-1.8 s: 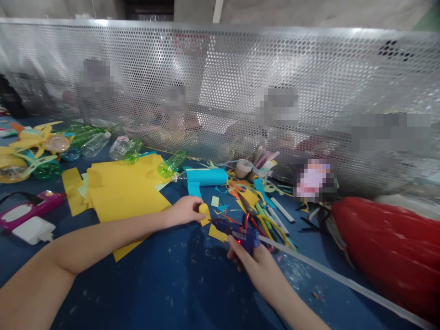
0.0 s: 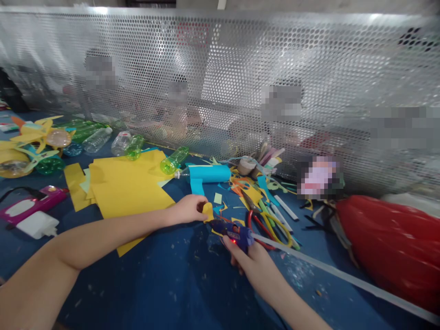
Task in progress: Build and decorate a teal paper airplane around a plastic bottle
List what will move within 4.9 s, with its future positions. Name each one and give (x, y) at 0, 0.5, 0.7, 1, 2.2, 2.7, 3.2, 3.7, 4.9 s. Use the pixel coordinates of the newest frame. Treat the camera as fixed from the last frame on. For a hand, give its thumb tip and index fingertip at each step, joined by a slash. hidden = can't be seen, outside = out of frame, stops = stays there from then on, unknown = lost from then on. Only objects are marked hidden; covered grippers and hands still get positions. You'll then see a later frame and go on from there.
dark blue hot glue gun: (235, 235) (233, 235) (238, 231) (239, 230) (353, 292) stops
left hand: (208, 218)/(205, 213) (208, 218)/(205, 213) (207, 218)/(206, 213) (207, 218)/(207, 213) (208, 211)/(206, 211) (207, 214)/(199, 218) (210, 213)/(201, 217) (214, 216)/(207, 219) (211, 224)/(214, 219)
right hand: (223, 236)/(229, 254) (222, 236)/(226, 249) (226, 234)/(234, 251) (228, 232)/(236, 252) (307, 265)/(314, 274) (226, 230)/(224, 231) (223, 226)/(227, 223) (220, 222)/(225, 221) (220, 221)/(226, 220)

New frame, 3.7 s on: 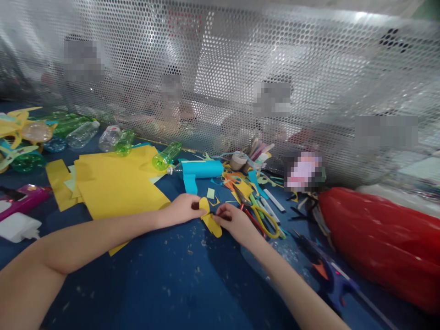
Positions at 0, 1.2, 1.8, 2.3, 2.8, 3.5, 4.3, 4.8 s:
rounded yellow paper cutout: (204, 206) (205, 208) (206, 210) (210, 211) (213, 193) stops
rounded yellow paper cutout: (213, 225) (212, 224) (212, 226) (212, 227) (219, 210) (209, 214) (205, 222) (207, 222)
left hand: (207, 211)/(200, 214) (204, 218)/(207, 214) (204, 219)/(204, 215) (201, 215)/(204, 209) (207, 207)/(202, 195) (207, 204)/(203, 195) (206, 207)/(207, 205) (208, 207)/(207, 203)
right hand: (213, 216)/(218, 215) (212, 215)/(218, 214) (211, 213)/(214, 213) (212, 215)/(210, 213) (217, 208)/(214, 205) (214, 205)/(214, 202) (212, 210)/(213, 206) (213, 209)/(211, 204)

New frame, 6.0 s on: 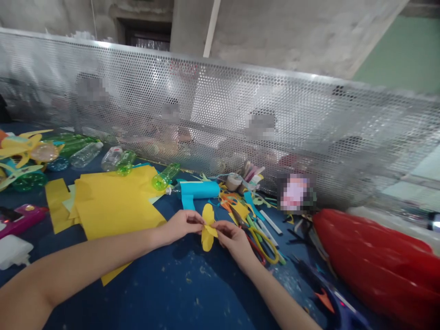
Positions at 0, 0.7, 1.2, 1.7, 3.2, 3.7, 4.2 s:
dark blue hot glue gun: (334, 301) (334, 301) (334, 301) (334, 301) hidden (291, 225) (310, 236)
teal paper-wrapped bottle airplane: (197, 190) (200, 190) (206, 208) (202, 234) (208, 236) stops
rounded yellow paper cutout: (208, 216) (226, 202) (259, 189) (233, 228) (223, 206) (214, 195) (214, 196)
rounded yellow paper cutout: (208, 239) (222, 221) (251, 210) (233, 250) (228, 225) (221, 210) (223, 211)
left hand: (208, 228)/(205, 225) (204, 197)/(200, 179) (204, 216)/(214, 196) (205, 253)/(217, 223) (223, 212)/(224, 211) (216, 201)/(212, 207) (216, 203)/(213, 208)
right hand: (212, 229)/(211, 227) (229, 213)/(230, 214) (259, 203)/(257, 199) (237, 236)/(238, 236) unknown

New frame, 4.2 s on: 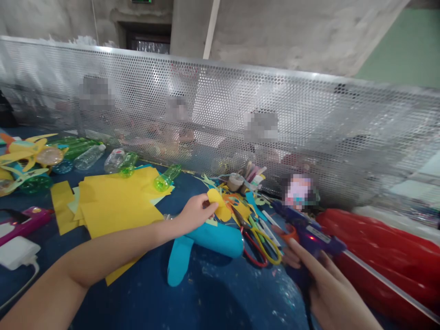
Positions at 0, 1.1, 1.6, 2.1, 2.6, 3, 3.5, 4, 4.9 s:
dark blue hot glue gun: (311, 237) (300, 251) (285, 256) (282, 254) (271, 249) (277, 249) (274, 246) (267, 244) (311, 253)
right hand: (289, 241)/(296, 256) (276, 254)/(274, 261) (266, 258)/(270, 281) (268, 257)/(279, 285) (257, 253)/(267, 270) (265, 255)/(280, 279) (260, 249)/(274, 274) (254, 247)/(267, 266) (289, 253)/(286, 269)

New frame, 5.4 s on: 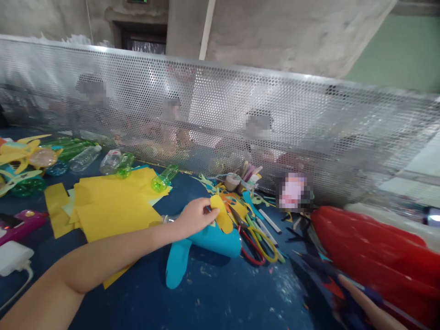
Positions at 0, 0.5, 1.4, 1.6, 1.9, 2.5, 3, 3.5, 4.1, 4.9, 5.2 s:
dark blue hot glue gun: (317, 265) (338, 293) stops
rounded yellow paper cutout: (217, 204) (219, 206) (248, 207) (236, 218) (232, 223) stops
rounded yellow paper cutout: (225, 222) (227, 225) (244, 223) (243, 241) (235, 246) (232, 247) stops
left hand: (219, 210)/(217, 214) (219, 211)/(219, 216) (217, 218)/(223, 215) (217, 217)/(223, 217) (217, 217)/(222, 217) (226, 232)/(227, 224) stops

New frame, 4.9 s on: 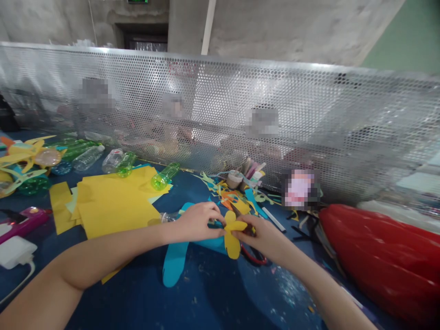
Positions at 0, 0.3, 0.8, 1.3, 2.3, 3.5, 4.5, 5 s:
teal paper-wrapped bottle airplane: (205, 236) (205, 236) (206, 236) (205, 236) (205, 236) (202, 229) (200, 203) (199, 190)
rounded yellow paper cutout: (232, 221) (232, 221) (233, 221) (233, 221) (233, 222) (233, 222) (230, 197) (220, 181)
rounded yellow paper cutout: (232, 246) (232, 247) (232, 247) (232, 247) (232, 246) (231, 245) (228, 214) (220, 194)
left hand: (226, 233)/(226, 226) (226, 233)/(226, 225) (225, 234)/(226, 226) (225, 234)/(226, 226) (226, 234)/(226, 226) (215, 195)/(217, 201) (190, 201)/(191, 177) (189, 186)/(184, 174)
right hand: (235, 231)/(233, 230) (233, 230)/(233, 230) (230, 229)/(230, 228) (229, 229)/(231, 230) (236, 232)/(235, 231) (235, 254)/(228, 234) (240, 223)/(237, 203) (254, 222)/(255, 225)

